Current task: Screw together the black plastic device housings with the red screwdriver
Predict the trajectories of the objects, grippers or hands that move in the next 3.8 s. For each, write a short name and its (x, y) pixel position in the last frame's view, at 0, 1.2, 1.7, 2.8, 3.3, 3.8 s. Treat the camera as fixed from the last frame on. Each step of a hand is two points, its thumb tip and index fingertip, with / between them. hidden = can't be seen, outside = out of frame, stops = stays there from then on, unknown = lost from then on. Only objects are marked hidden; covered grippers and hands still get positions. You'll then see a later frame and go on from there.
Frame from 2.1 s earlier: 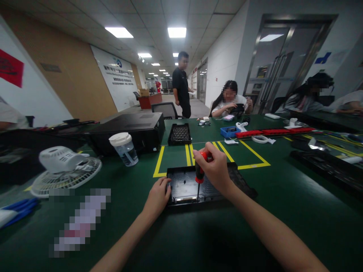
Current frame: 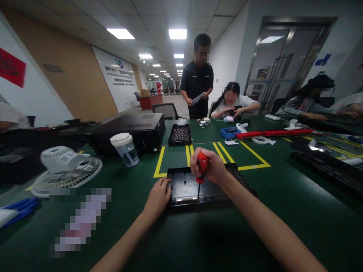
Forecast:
right hand: (203, 152)/(197, 162) (201, 154)/(200, 159) (199, 155)/(202, 157) (193, 156)/(202, 161) stops

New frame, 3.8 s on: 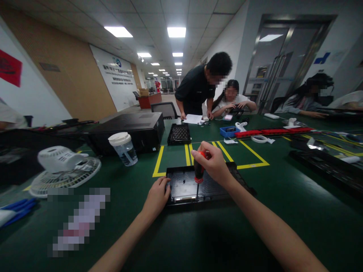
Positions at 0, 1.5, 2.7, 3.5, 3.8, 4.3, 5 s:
right hand: (193, 152)/(203, 159) (194, 153)/(205, 162) (193, 152)/(186, 153) (202, 149)/(198, 160) (202, 150)/(196, 160) (201, 151)/(196, 160) (201, 154)/(198, 158)

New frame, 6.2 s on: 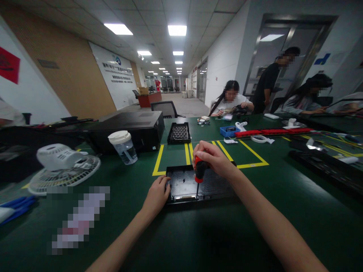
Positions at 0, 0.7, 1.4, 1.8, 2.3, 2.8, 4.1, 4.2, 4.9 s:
right hand: (197, 154)/(201, 157) (196, 153)/(204, 157) (196, 150)/(204, 156) (195, 150)/(205, 157) (196, 150)/(207, 159) (195, 150)/(207, 160) (194, 158)/(185, 157) (195, 158)/(191, 162) (200, 149)/(198, 162)

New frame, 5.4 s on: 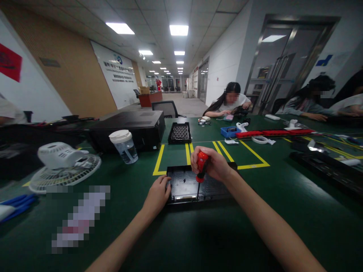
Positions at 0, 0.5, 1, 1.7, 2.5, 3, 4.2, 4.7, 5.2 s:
right hand: (202, 149)/(198, 160) (200, 150)/(195, 161) (200, 151)/(196, 159) (200, 152)/(197, 158) (200, 153)/(199, 159) (200, 156)/(202, 159) (197, 154)/(204, 158) (196, 151)/(205, 158) (198, 149)/(207, 157)

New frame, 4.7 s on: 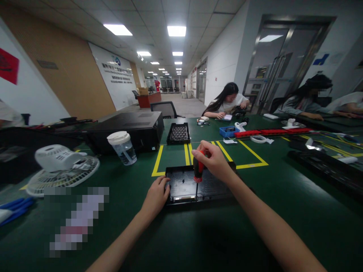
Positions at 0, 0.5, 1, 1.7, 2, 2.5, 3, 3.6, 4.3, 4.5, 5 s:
right hand: (194, 151)/(202, 158) (195, 149)/(204, 157) (196, 148)/(207, 158) (198, 148)/(207, 159) (198, 148)/(204, 157) (198, 154)/(196, 160) (202, 147)/(200, 161) (199, 153)/(197, 162) (198, 153)/(195, 159) (198, 152)/(196, 158) (198, 153)/(200, 156)

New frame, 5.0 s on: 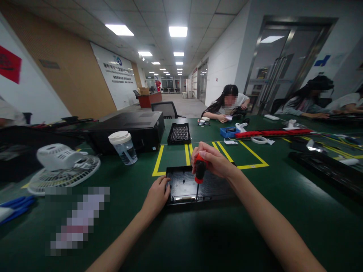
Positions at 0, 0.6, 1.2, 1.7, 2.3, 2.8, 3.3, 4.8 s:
right hand: (200, 153)/(201, 157) (196, 156)/(202, 159) (194, 152)/(202, 158) (198, 149)/(209, 158) (201, 149)/(210, 159) (199, 149)/(208, 157) (195, 155)/(189, 160) (201, 154)/(198, 163)

